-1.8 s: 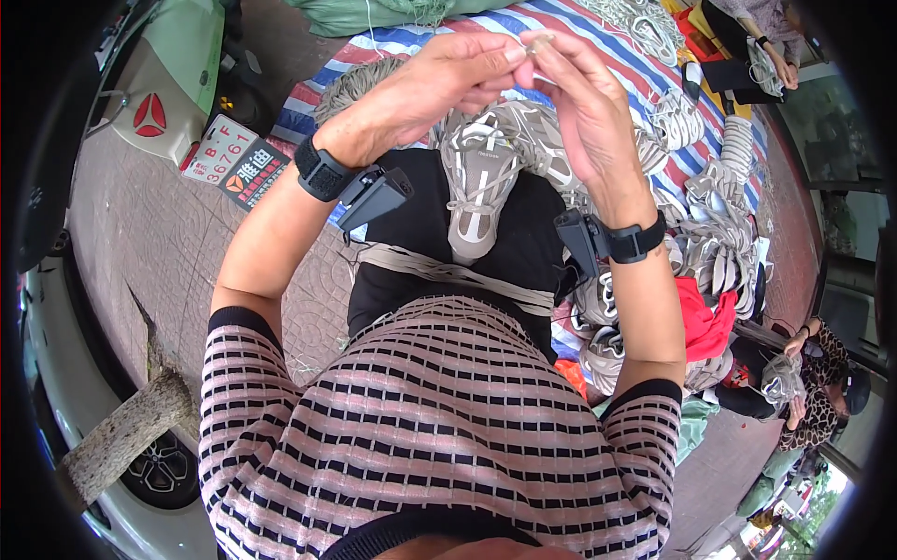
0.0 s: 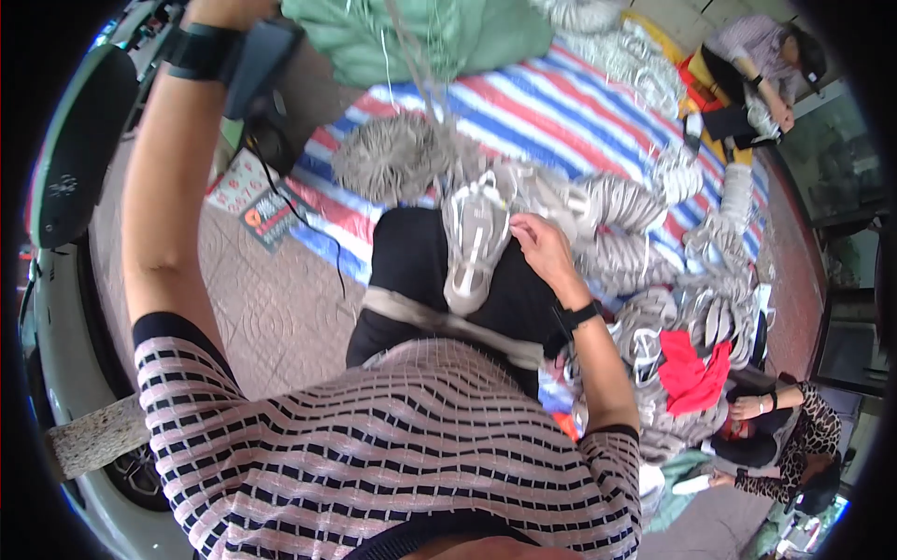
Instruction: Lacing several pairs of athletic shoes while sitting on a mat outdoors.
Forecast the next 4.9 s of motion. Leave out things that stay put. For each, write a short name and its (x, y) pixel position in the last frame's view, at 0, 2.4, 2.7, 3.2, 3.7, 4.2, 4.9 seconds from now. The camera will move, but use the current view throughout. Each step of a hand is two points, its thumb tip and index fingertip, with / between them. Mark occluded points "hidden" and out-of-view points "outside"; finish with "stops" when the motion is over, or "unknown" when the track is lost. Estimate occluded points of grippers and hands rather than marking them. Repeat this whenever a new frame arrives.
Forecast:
grey and white sneaker upper: (475, 241) (485, 244) (488, 241) (474, 264) (475, 251) stops
flat grey shoelace: hidden hidden hidden (580, 175) (558, 254) (468, 259) (436, 258)

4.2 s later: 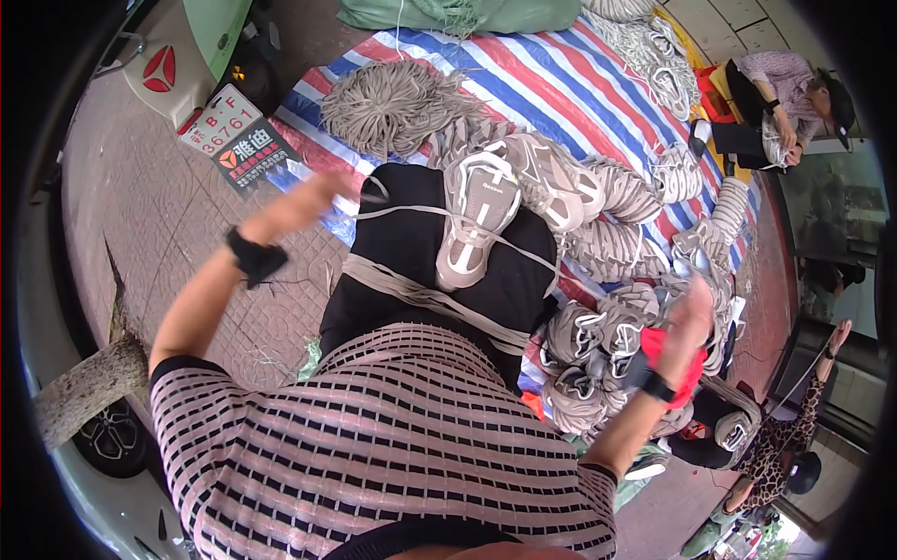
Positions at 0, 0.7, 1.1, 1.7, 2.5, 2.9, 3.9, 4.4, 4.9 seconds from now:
grey and white sneaker upper: (476, 217) (477, 217) (476, 210) (472, 217) (477, 215) (476, 216) (476, 216) (479, 217) (459, 231)
flat grey shoelace: (469, 224) (428, 217) (403, 215) (383, 223) (455, 228) (499, 250) (469, 233) (506, 242) (515, 233)
left hand: (332, 201)/(349, 187) (360, 238)/(362, 238) (445, 254)/(452, 238) (445, 230)/(443, 227) (453, 237)/(446, 226) (453, 212)/(450, 205) (452, 209)/(449, 199) (460, 212)/(470, 205) (223, 257)/(219, 247)
right hand: (692, 294)/(690, 289) (465, 277)/(462, 280) (459, 254)/(456, 261) (476, 227)/(469, 218) (472, 227)/(470, 222) (630, 205)/(623, 197) (491, 232)/(497, 222) (546, 211)/(560, 199) (550, 216)/(544, 211)

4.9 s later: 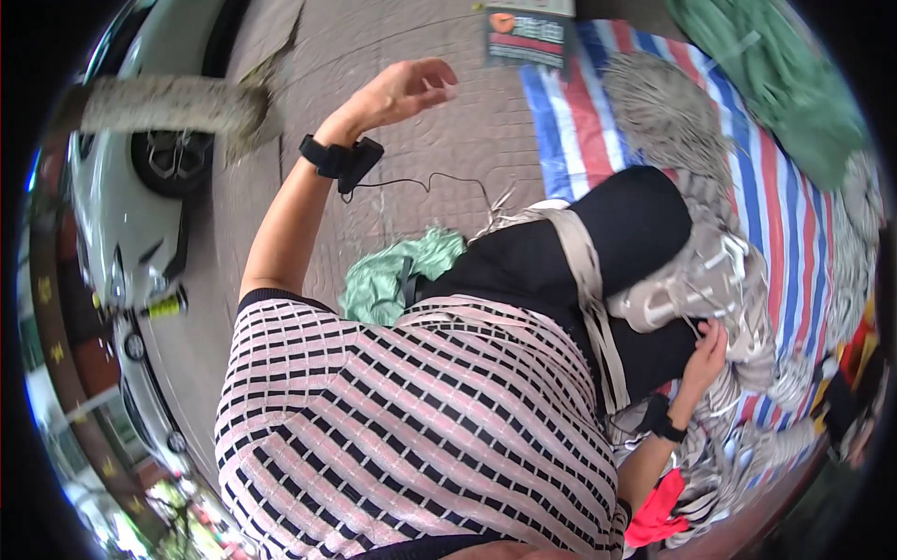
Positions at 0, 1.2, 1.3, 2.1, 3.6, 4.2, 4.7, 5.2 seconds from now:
grey and white sneaker upper: (680, 284) (680, 284) (680, 284) (684, 258) (679, 276) (679, 276) (683, 267) (678, 267)
flat grey shoelace: (680, 311) (695, 311) (693, 285) (653, 240) (675, 242) (667, 229) (649, 204) (639, 221)
left hand: (452, 95)/(451, 83) (452, 286)/(449, 282) (447, 276)/(443, 270) (684, 241)/(705, 235) (371, 274)/(368, 277) (616, 175)/(621, 168) (687, 265)/(698, 259) (593, 100)/(581, 84)
right hand: (714, 327)/(711, 317) (702, 312)/(692, 321) (698, 307)/(689, 314) (648, 261)/(648, 262) (696, 305)/(693, 306) (709, 301)/(702, 300) (670, 299)/(667, 302) (671, 301)/(667, 303)

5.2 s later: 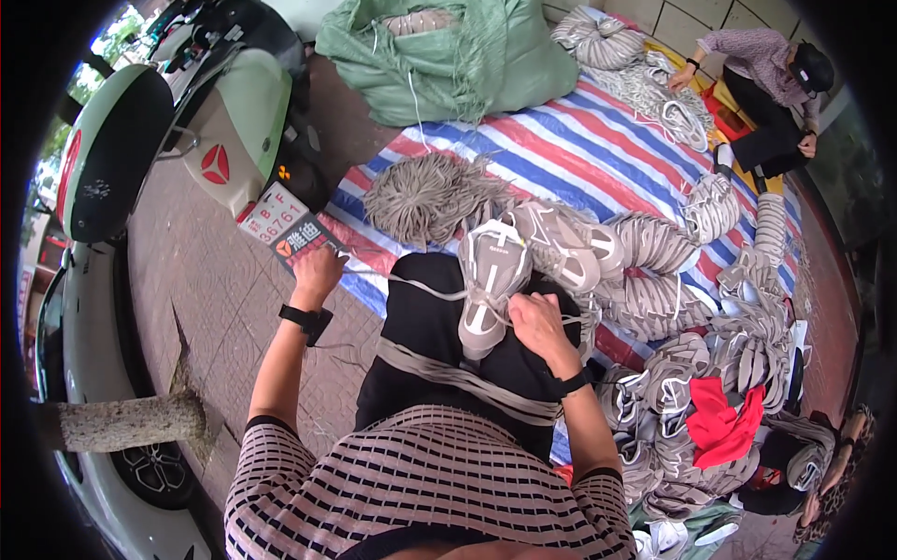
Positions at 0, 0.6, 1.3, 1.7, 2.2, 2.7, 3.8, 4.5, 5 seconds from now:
flat grey shoelace: (435, 291) (422, 285) (498, 310) (500, 304) (513, 318) (417, 233) (451, 285) (468, 293) (473, 302)
left hand: (345, 254)/(332, 253) (491, 286)/(494, 280) (485, 294)/(498, 287) (492, 289)/(500, 282) (495, 298)/(507, 288) (265, 152)/(260, 138) (369, 224)/(371, 216) (464, 264)/(468, 260) (467, 274)/(460, 297)
right hand: (513, 307)/(515, 310) (510, 308)/(510, 312) (501, 302)/(502, 309) (505, 296)/(518, 285) (516, 307)/(518, 280) (519, 292)/(524, 281) (505, 306)/(510, 305) (515, 295)/(520, 291) (486, 304)/(484, 289)

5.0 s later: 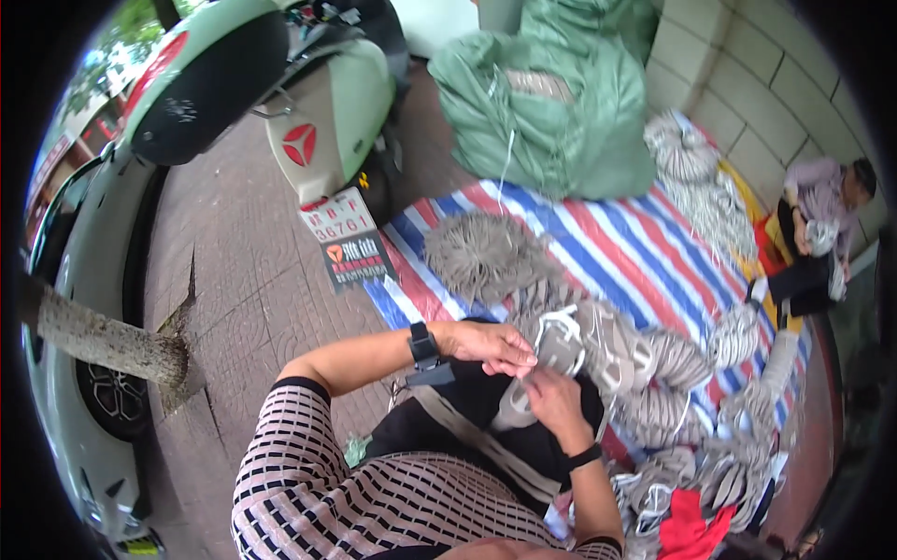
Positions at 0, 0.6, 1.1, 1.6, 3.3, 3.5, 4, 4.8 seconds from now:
grey and white sneaker upper: (544, 364) (544, 366) (545, 368) (545, 368) (533, 369) (534, 368) (534, 380) (549, 370)
flat grey shoelace: (524, 381) (483, 345) (511, 364) (575, 398) (521, 351) (525, 351) (522, 370) (595, 409)
left hand: (535, 358)/(520, 376) (417, 233)/(430, 236) (230, 254)/(240, 246) (432, 295)/(436, 295) (517, 362)/(522, 337) (518, 356)/(523, 333) (521, 380)/(520, 361) (524, 371)/(522, 363)
right hand: (530, 383)/(533, 369) (519, 379)/(519, 375) (746, 451)/(743, 444) (739, 491)/(740, 490) (531, 358)/(530, 347) (532, 355)/(530, 345) (532, 373)/(535, 370) (757, 430)/(756, 426)

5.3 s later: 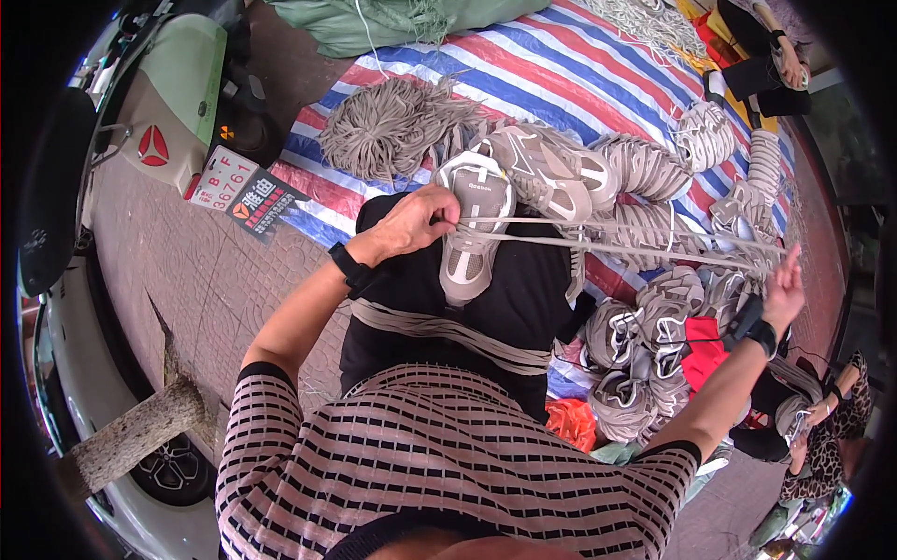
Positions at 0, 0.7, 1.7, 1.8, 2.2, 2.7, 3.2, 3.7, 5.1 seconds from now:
flat grey shoelace: (568, 241) (507, 237) (503, 243) (507, 244) (511, 244) (516, 249) (342, 164) (384, 203) (403, 206)
left hand: (446, 228)/(452, 217) (487, 225)/(492, 215) (488, 227)/(499, 210) (496, 228)/(506, 207) (496, 229)/(505, 209) (500, 236)/(508, 221) (127, 124)/(120, 113) (184, 162)/(196, 159) (192, 141)/(191, 152)
right hand: (793, 265)/(793, 254) (526, 230)/(520, 232) (509, 231)/(505, 244) (512, 231)/(508, 240) (512, 232)/(518, 223) (511, 232)/(518, 205) (506, 224)/(506, 210) (502, 233)/(502, 228) (495, 235)/(503, 236)

